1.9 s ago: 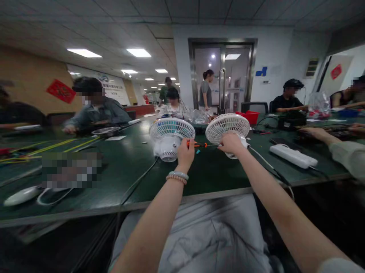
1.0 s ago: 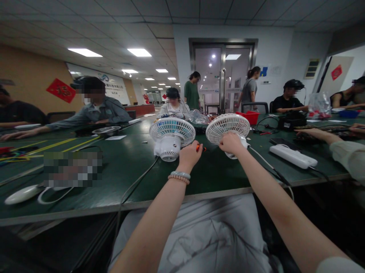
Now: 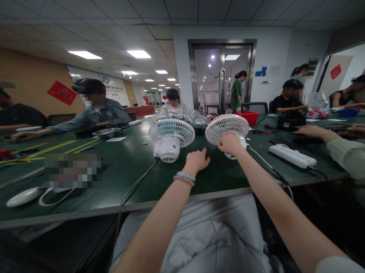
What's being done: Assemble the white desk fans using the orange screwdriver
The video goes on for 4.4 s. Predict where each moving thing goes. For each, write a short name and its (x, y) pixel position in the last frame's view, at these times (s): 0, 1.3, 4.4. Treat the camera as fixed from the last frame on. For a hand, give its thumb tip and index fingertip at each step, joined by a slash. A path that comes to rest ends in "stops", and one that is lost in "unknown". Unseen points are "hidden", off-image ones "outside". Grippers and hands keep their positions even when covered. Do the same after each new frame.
left hand: (210, 158)/(206, 150) (225, 145)/(222, 146) (220, 150)/(222, 145)
right hand: (220, 145)/(222, 144) (243, 136)/(246, 139) (234, 131)/(238, 130)

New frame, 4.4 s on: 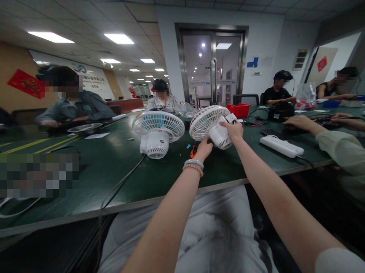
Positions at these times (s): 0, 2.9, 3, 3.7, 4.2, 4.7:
white desk fan: (213, 127) hidden (226, 128) stops
white desk fan with teal blades: (158, 133) (158, 135) (158, 135) (160, 134) (167, 134) (166, 135)
left hand: (211, 145)/(213, 139) (167, 138)/(159, 126) (162, 138)/(145, 126) (166, 145)/(142, 133) (173, 147)/(151, 132) (172, 146)/(149, 133)

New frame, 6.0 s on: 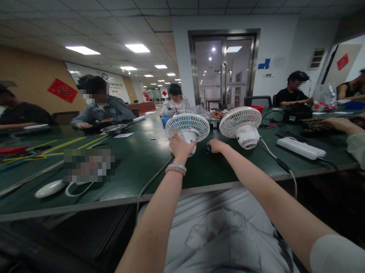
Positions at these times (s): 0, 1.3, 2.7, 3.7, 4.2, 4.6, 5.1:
small teal knob: (209, 148) (196, 142) (192, 141) stops
left hand: (194, 142)/(175, 130) (194, 142)/(175, 131) (194, 142)/(187, 134) (194, 143)/(193, 140) stops
right hand: (212, 151)/(206, 148) (199, 142)/(195, 140) (196, 142)/(193, 139) (208, 152)/(207, 152) (199, 141)/(197, 141) stops

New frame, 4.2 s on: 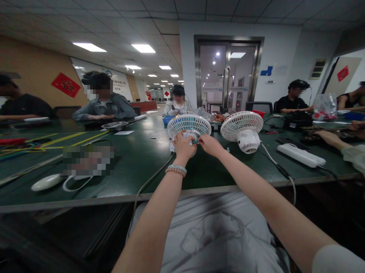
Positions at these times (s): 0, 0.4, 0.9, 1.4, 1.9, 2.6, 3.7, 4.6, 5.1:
orange and black screwdriver: hidden hidden hidden hidden hidden (227, 126) (221, 153) (225, 123) (233, 127)
right hand: (200, 143)/(199, 142) (199, 142)/(198, 142) (199, 141)/(199, 142) (200, 142)/(198, 142) (199, 142)/(197, 142) (201, 142)/(199, 141) (217, 149)/(219, 144) (226, 126)/(227, 123) (234, 124)/(234, 127)

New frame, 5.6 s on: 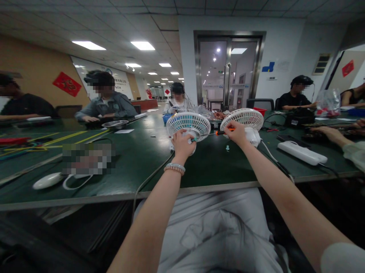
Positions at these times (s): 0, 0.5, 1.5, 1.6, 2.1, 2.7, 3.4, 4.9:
orange and black screwdriver: (224, 131) (219, 134) (218, 135) (219, 134) (217, 135) (218, 138) (218, 135) (218, 131)
right hand: (226, 129)/(226, 130) (221, 130)/(221, 132) (221, 124)/(219, 130) (223, 122)/(220, 131) (222, 133)/(222, 131) (222, 137)/(221, 132) (224, 133)/(223, 130) (222, 130)/(222, 126)

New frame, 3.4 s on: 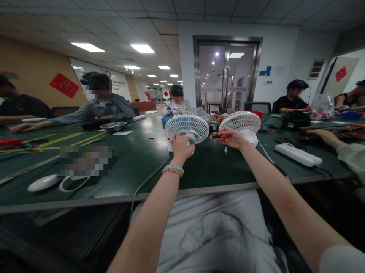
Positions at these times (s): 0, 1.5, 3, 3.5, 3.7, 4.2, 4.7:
right hand: (222, 135)/(222, 131) (220, 132)/(220, 128) (222, 127)/(224, 130) stops

